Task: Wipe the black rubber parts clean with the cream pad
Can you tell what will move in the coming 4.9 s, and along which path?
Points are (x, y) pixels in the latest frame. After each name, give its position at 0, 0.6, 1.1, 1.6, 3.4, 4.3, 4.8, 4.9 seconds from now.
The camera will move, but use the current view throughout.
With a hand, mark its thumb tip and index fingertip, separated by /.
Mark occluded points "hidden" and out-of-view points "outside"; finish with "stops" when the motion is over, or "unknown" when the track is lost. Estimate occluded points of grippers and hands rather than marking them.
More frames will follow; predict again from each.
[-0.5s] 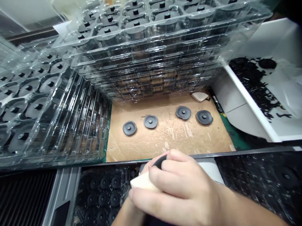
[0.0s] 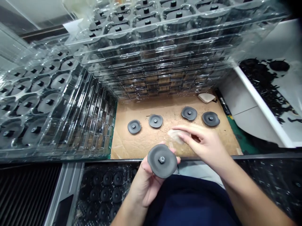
black rubber disc with metal center: (162, 161) (157, 150) (163, 158) (163, 153) (169, 154) (167, 159) (166, 161) (162, 163)
cream wiping pad: (176, 136) (157, 160) (178, 159) (186, 153) (183, 128) (145, 141) (158, 138) (180, 135)
left hand: (149, 162)/(164, 146) (156, 153)/(157, 137) (155, 169)/(161, 141) (150, 156)/(163, 140) (163, 155)/(172, 141) unknown
right hand: (177, 139)/(168, 136) (159, 160)/(147, 157) (182, 159)/(169, 154) (186, 151)/(179, 146) (185, 132)/(176, 128) (159, 154)/(147, 147) (176, 141)/(161, 144) (182, 139)/(173, 135)

